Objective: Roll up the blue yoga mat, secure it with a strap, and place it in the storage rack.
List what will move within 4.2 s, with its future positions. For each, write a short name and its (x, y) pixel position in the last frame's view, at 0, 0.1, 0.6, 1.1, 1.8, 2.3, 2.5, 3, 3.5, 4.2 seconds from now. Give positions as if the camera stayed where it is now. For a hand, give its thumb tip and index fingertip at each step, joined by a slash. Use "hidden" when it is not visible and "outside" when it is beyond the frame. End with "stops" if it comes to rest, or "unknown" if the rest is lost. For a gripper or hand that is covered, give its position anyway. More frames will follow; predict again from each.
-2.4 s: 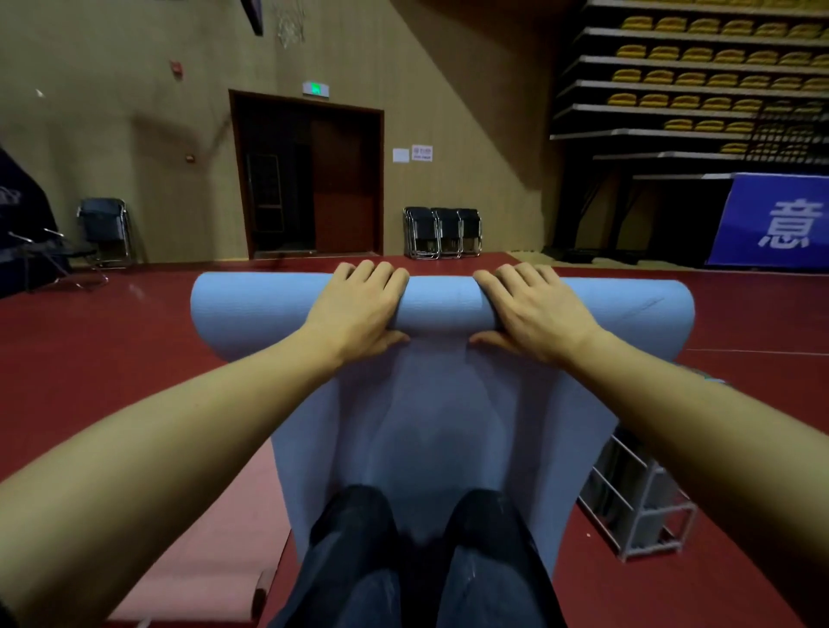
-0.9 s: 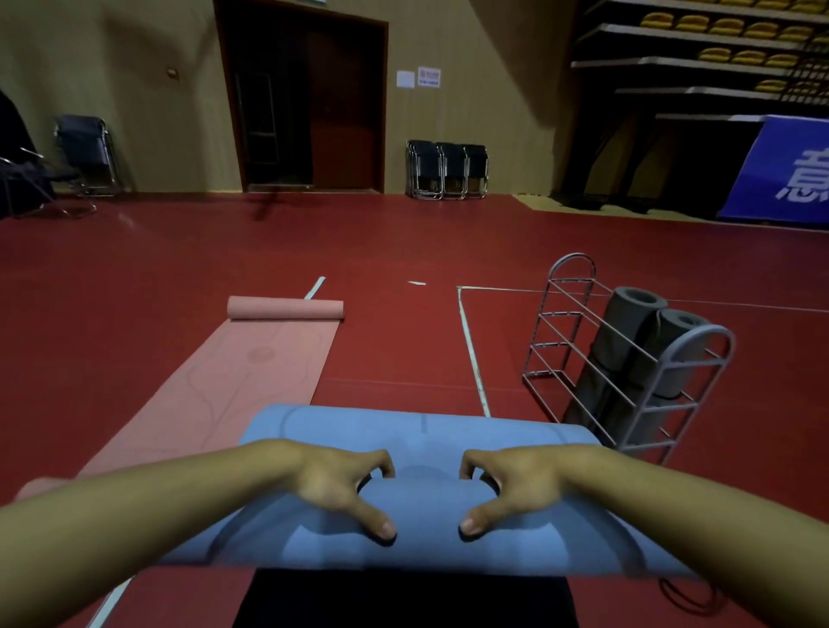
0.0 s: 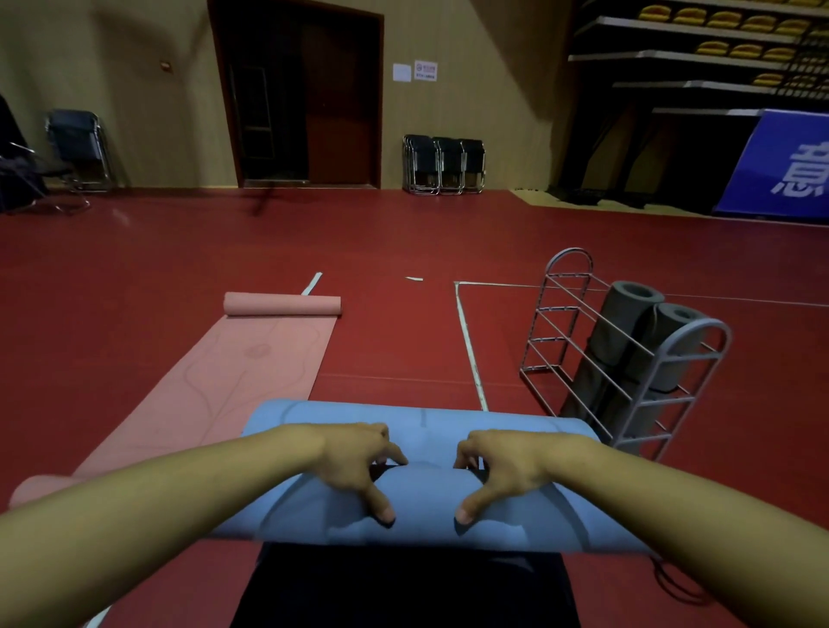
blue yoga mat: (425, 482) (425, 480) (425, 474) (427, 465) (424, 446) (424, 444) (425, 443) (422, 432) (423, 422) (423, 411)
left hand: (394, 517)/(408, 460) (397, 507)/(412, 450) (399, 508)/(407, 449) (404, 482)/(401, 440) (395, 457)/(396, 421) (396, 455)/(395, 413) (395, 459)/(396, 411) (390, 441)/(389, 405) (391, 431)/(390, 397) (408, 420)/(386, 383)
right hand: (458, 516)/(458, 472) (455, 507)/(455, 467) (451, 497)/(480, 477) (452, 480)/(452, 436) (446, 425)/(458, 418) (435, 454)/(458, 420) (435, 457)/(456, 410) (437, 441)/(458, 409) (440, 442)/(455, 391) (432, 427)/(456, 385)

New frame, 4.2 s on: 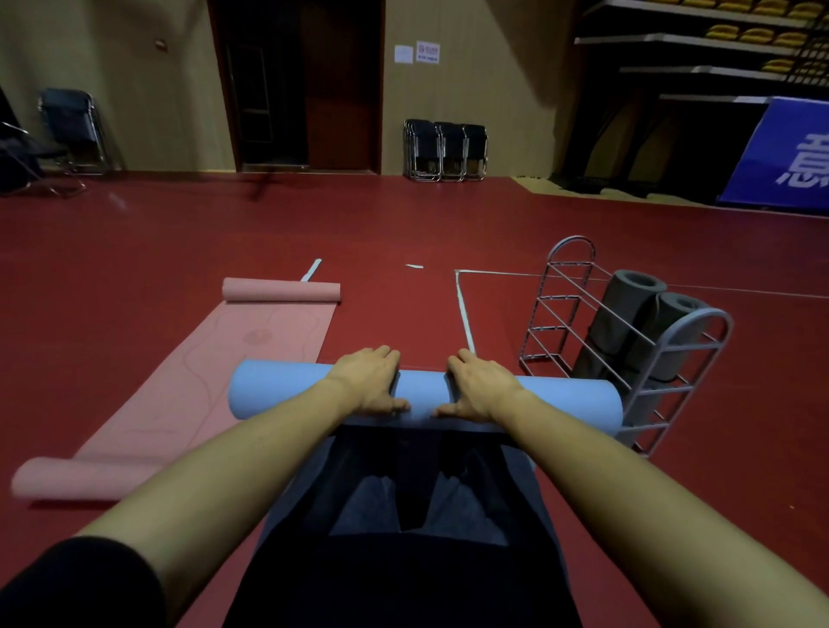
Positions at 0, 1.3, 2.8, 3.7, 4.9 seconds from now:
blue yoga mat: (424, 398) (426, 385) (430, 298) (420, 421) (418, 454)
left hand: (409, 406)/(387, 369) (408, 413)/(392, 361) (406, 286)/(387, 219) (384, 433)/(374, 393) (400, 453)/(404, 410)
right hand: (432, 413)/(457, 372) (435, 413)/(457, 366) (446, 280)/(476, 226) (441, 420)/(465, 398) (431, 427)/(448, 419)

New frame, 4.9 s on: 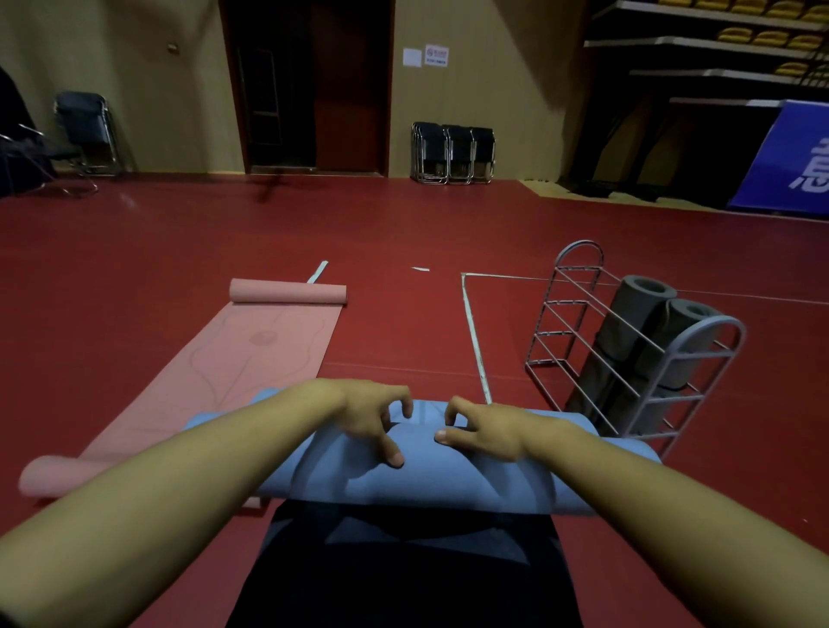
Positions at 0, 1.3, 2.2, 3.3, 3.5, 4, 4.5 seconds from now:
blue yoga mat: (421, 464) (422, 438) (421, 423) (421, 411) (421, 406) (422, 402) (421, 396)
left hand: (403, 462)/(408, 417) (401, 432)/(396, 403) (400, 417)/(394, 391) (393, 396)/(392, 378) (394, 391)/(388, 378) (395, 384)/(390, 370) (394, 373)/(389, 366)
right hand: (435, 436)/(452, 427) (441, 409)/(453, 399) (447, 396)/(452, 389) (454, 389)/(457, 383) (451, 389)/(457, 383) (450, 381)/(458, 372) (450, 377)/(456, 368)

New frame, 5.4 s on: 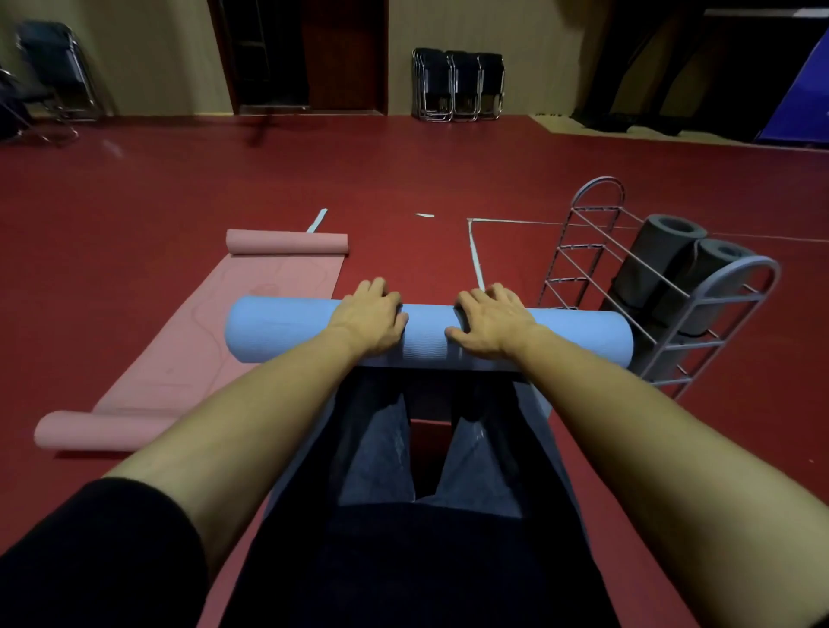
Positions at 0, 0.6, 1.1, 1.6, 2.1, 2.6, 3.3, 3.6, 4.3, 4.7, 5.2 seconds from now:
blue yoga mat: (427, 335) (429, 330) (432, 312) (457, 218) (456, 319) (442, 381) (438, 389) (439, 391) (433, 374) (434, 367) (432, 364)
left hand: (403, 311)/(390, 308) (416, 366)/(395, 300) (413, 333)/(394, 275) (432, 221)/(404, 117) (425, 316)/(410, 265) (414, 420)/(403, 380) (414, 402)/(407, 375) (427, 402)/(421, 384) (428, 353)/(413, 345) (424, 333)/(413, 339) (422, 327)/(405, 340)
right hand: (448, 329)/(464, 310) (441, 366)/(457, 304) (448, 337)/(462, 275) (474, 218)/(503, 125) (478, 318)/(494, 271) (464, 422)/(478, 379) (456, 406)/(466, 384) (454, 380)/(477, 385) (450, 359)/(474, 352) (450, 344)/(464, 339) (448, 338)/(475, 344)

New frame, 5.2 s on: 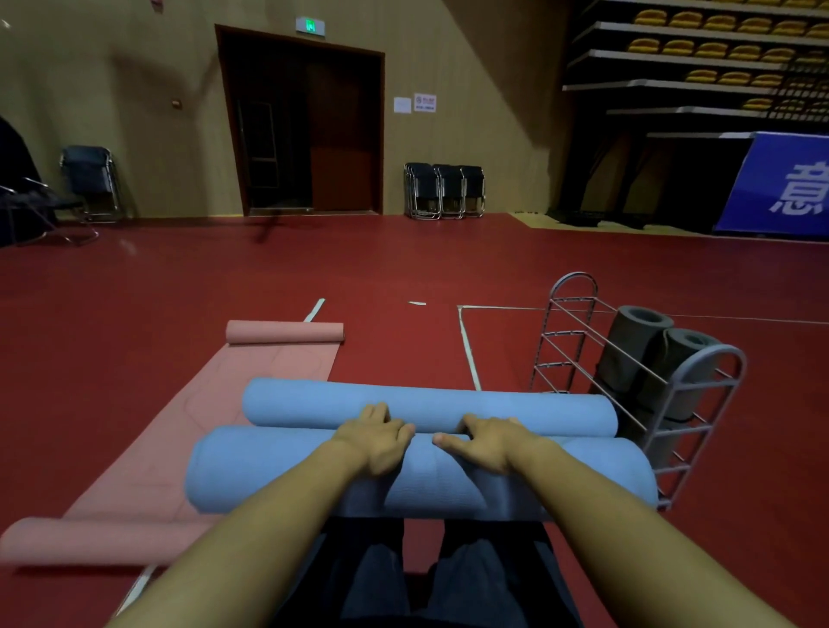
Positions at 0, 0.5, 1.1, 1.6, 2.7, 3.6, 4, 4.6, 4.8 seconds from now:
blue yoga mat: (422, 461) (422, 460) (427, 462) (431, 522) (423, 494) (423, 474) (426, 469) (424, 462) (425, 461)
left hand: (411, 424)/(396, 436) (424, 502)/(406, 445) (426, 482)/(412, 441) (424, 535)/(407, 528) (428, 481)/(411, 451) (419, 511)/(422, 425) (418, 510)/(414, 430) (416, 516)/(416, 419) (416, 507)/(418, 421)
right hand: (436, 435)/(464, 439) (441, 483)/(468, 450) (455, 475)/(468, 445) (456, 518)/(469, 497) (455, 506)/(459, 471) (450, 467)/(462, 436) (461, 520)/(460, 431) (463, 521)/(457, 423) (461, 509)/(462, 430)

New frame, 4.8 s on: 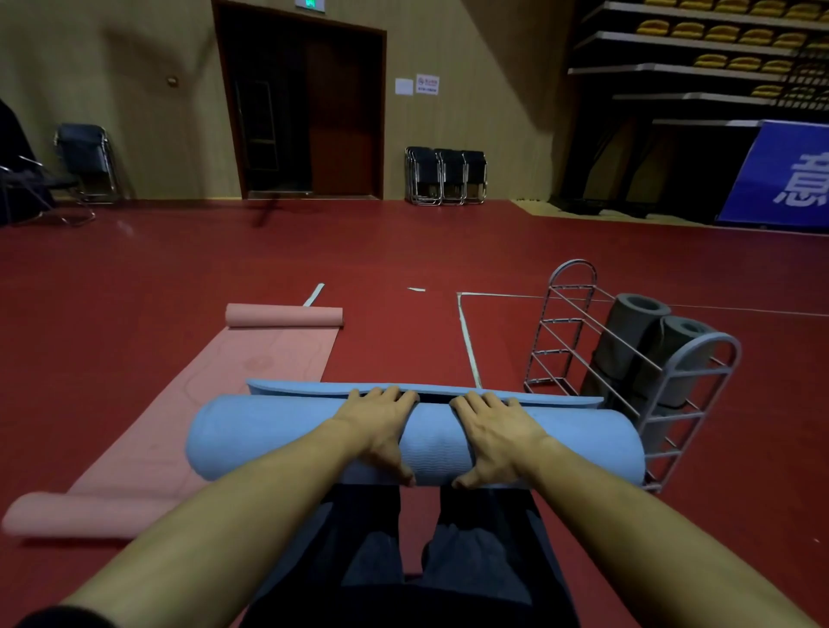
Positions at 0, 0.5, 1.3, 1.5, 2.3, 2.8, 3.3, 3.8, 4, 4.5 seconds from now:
blue yoga mat: (421, 439) (418, 469) (419, 471) (419, 471) (410, 464) (422, 406) (454, 357) (412, 344) (398, 340) (426, 364)
left hand: (411, 482)/(414, 401) (400, 493)/(406, 438) (406, 486)/(407, 429) (405, 485)/(407, 428) (406, 473)/(415, 426) (416, 385)/(398, 364) (344, 315)/(360, 370) (358, 302)/(325, 357) (396, 305)/(333, 324) (450, 374)/(388, 341)
right hand: (454, 485)/(457, 410) (461, 505)/(448, 431) (450, 489)/(443, 438) (454, 489)/(446, 429) (400, 503)/(395, 404) (411, 457)/(411, 364) (442, 365)/(428, 338) (421, 356)/(438, 324) (408, 303)/(423, 282) (424, 278)/(426, 299)

